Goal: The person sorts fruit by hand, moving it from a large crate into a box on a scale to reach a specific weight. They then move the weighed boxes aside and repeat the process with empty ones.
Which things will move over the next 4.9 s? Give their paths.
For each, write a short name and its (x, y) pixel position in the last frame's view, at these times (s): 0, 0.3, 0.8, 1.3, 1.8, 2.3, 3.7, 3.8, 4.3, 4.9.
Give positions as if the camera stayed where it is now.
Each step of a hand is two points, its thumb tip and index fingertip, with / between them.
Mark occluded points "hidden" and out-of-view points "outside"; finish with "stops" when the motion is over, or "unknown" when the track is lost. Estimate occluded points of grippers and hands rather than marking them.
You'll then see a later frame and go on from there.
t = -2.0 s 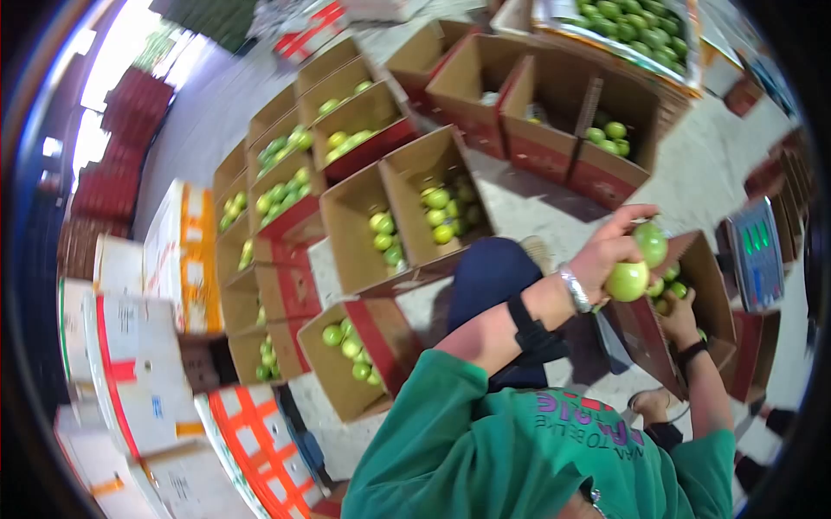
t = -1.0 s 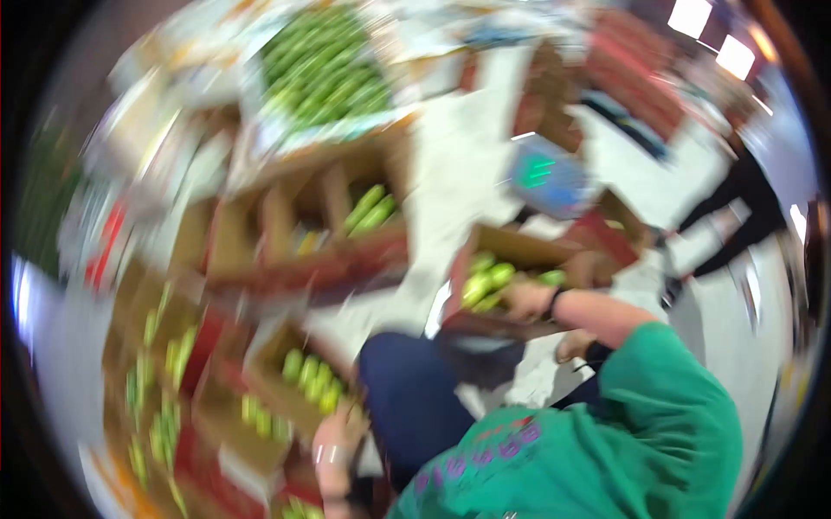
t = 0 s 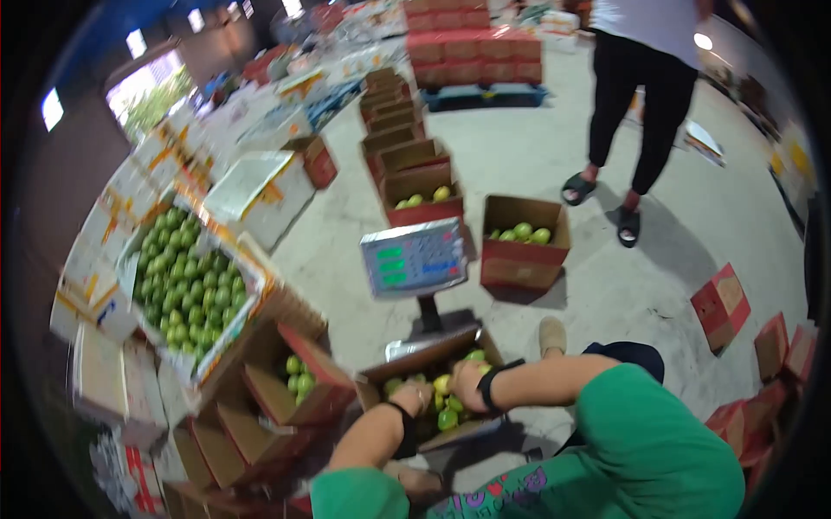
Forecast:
red cardboard fruit box: (432, 387) (432, 387) (432, 387) (432, 387) (432, 387) (447, 377) (500, 198) stops
handful of green passion fruits: hidden (461, 365) (431, 434) outside hidden hidden hidden hidden hidden hidden
left hand: (420, 409)/(429, 385) (424, 420)/(428, 397) (301, 467)/(302, 435) outside (363, 463)/(348, 444) (364, 416)/(356, 404) outside outside outside outside
right hand: (480, 398)/(468, 386) (473, 397)/(453, 369) (447, 426)/(401, 419) outside (472, 427)/(467, 405) (477, 413)/(473, 404) (686, 447)/(687, 439) (678, 430)/(677, 423) (620, 417)/(615, 416) (418, 464)/(413, 467)

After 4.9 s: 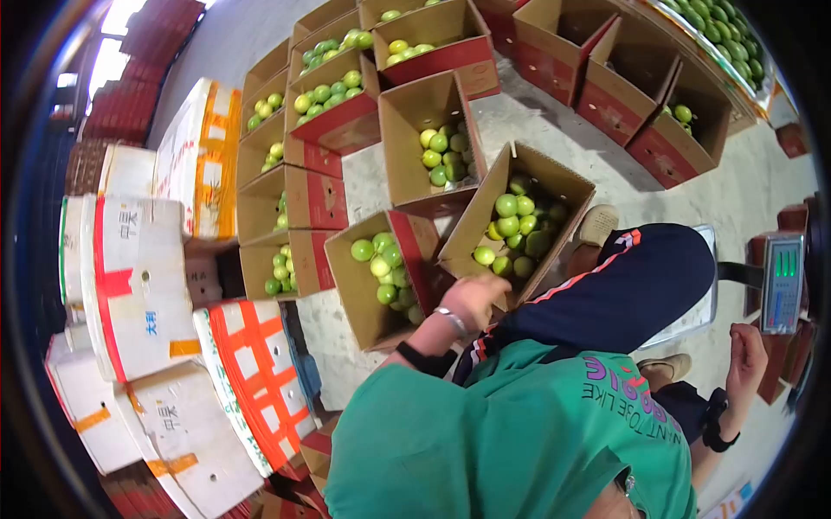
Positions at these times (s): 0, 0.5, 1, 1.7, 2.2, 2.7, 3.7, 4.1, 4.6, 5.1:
red cardboard fruit box: (386, 276) (393, 277) (364, 296) (750, 295) (717, 296) (717, 296) (717, 296) (717, 296) (724, 301) (709, 413)
yellow-green passion fruit: hidden hidden hidden hidden hidden hidden (726, 309) (662, 284) hidden hidden
left hand: (483, 300)/(489, 284) (419, 267)/(404, 268) (285, 258)/(283, 228) (755, 297)/(759, 289) (736, 100)/(736, 72) (601, 144)/(585, 111) (512, 207)/(511, 187) (628, 250)/(666, 241) (541, 224)/(530, 216) (538, 186)/(534, 171)
right hand: (739, 338)/(737, 332) (720, 321)/(723, 316) (740, 366)/(739, 361) (748, 425)/(746, 421) (763, 424)/(764, 417) (723, 333)/(732, 305) (716, 327)/(722, 318) (636, 323)/(689, 256) (713, 328)/(719, 324) (747, 411)/(752, 404)

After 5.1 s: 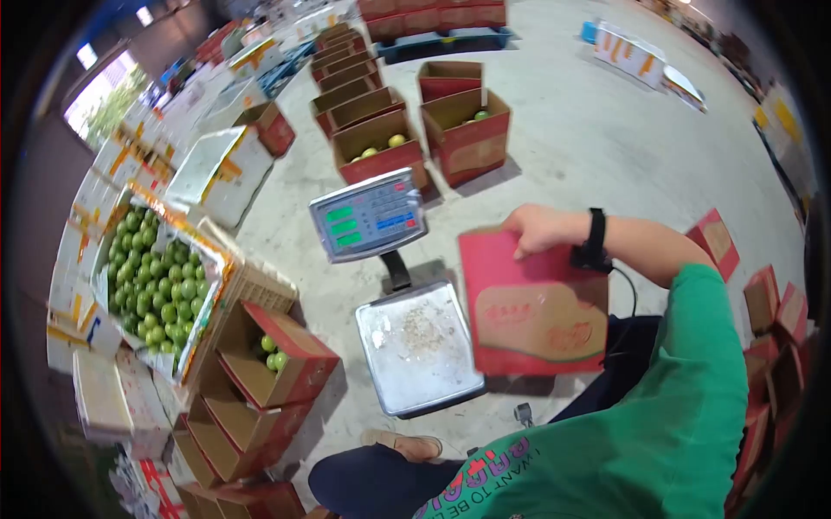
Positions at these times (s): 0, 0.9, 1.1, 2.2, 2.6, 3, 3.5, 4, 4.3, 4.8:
red cardboard fruit box: (535, 301) hidden hidden hidden (483, 171) stops
red cardboard fruit box: hidden outside outside outside hidden (380, 378) (405, 357) stops
yellow-green passion fruit: hidden hidden hidden hidden hidden hidden (389, 343) (389, 343) (387, 346) (349, 413)
left hand: (351, 517)/(341, 514) outside outside outside unknown
right hand: (516, 258)/(509, 242) (406, 272)/(403, 271) (361, 317)/(359, 318) (376, 469)/(364, 467) (397, 437)/(387, 427) (495, 339)/(486, 329) (544, 282)/(540, 276) (410, 450)/(398, 441) (395, 351)/(380, 338) (370, 444)/(322, 426)

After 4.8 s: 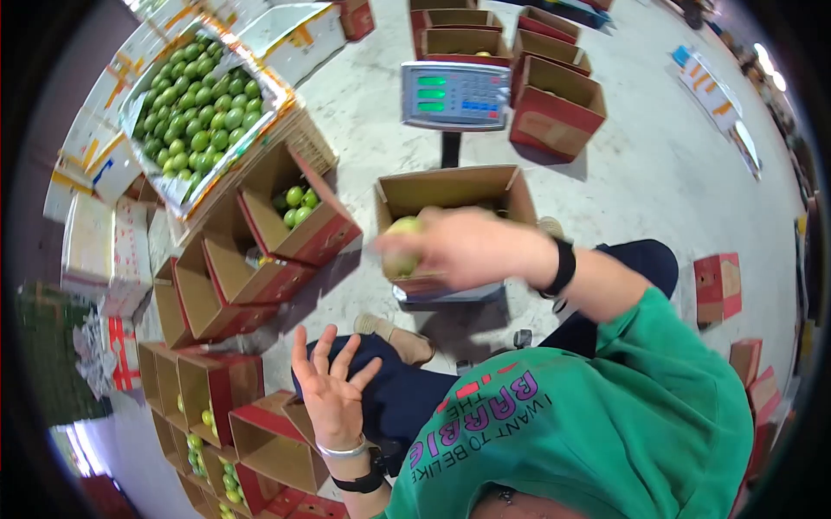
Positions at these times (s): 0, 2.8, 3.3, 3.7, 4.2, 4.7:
red cardboard fruit box: hidden hidden (643, 365) (605, 229) (602, 209) (527, 179)

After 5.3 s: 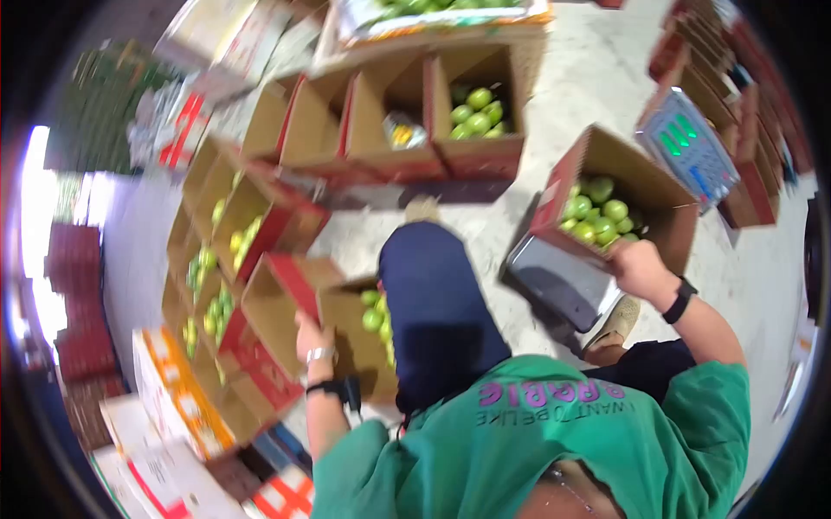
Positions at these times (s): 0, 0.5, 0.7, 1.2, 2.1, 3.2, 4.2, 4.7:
red cardboard fruit box: (613, 210) (619, 228) (620, 242) (630, 239) stops
left hand: (332, 325)/(305, 318) (275, 261)/(267, 263) (296, 124)/(289, 116) (425, 1)/outside outside (632, 132)/(633, 113) (433, 13)/(415, 2) outside
right hand: (620, 268)/(618, 262) (612, 292)/(610, 286) (616, 300)/(614, 291) outside outside (733, 285)/(727, 279) (716, 361)/(725, 353) (706, 348)/(710, 341)

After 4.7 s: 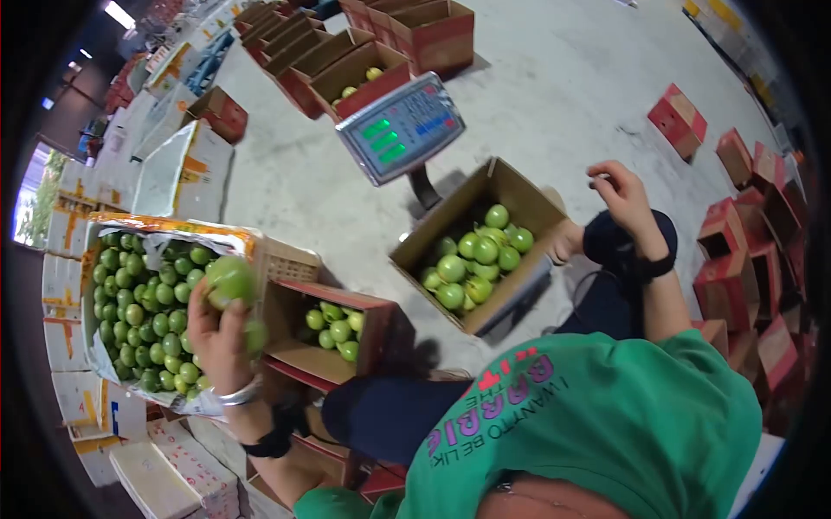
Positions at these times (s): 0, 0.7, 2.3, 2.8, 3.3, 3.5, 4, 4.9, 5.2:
red cardboard fruit box: (478, 247) (478, 247) hidden (462, 64) stops
red cardboard fruit box: hidden hidden hidden (710, 366) (698, 327) (690, 308) (487, 217) (429, 269) (429, 269)
left hand: (244, 298)/(225, 273) (305, 408)/(277, 404) unknown
right hand: (597, 181)/(592, 174) (633, 204)/(627, 191) unknown

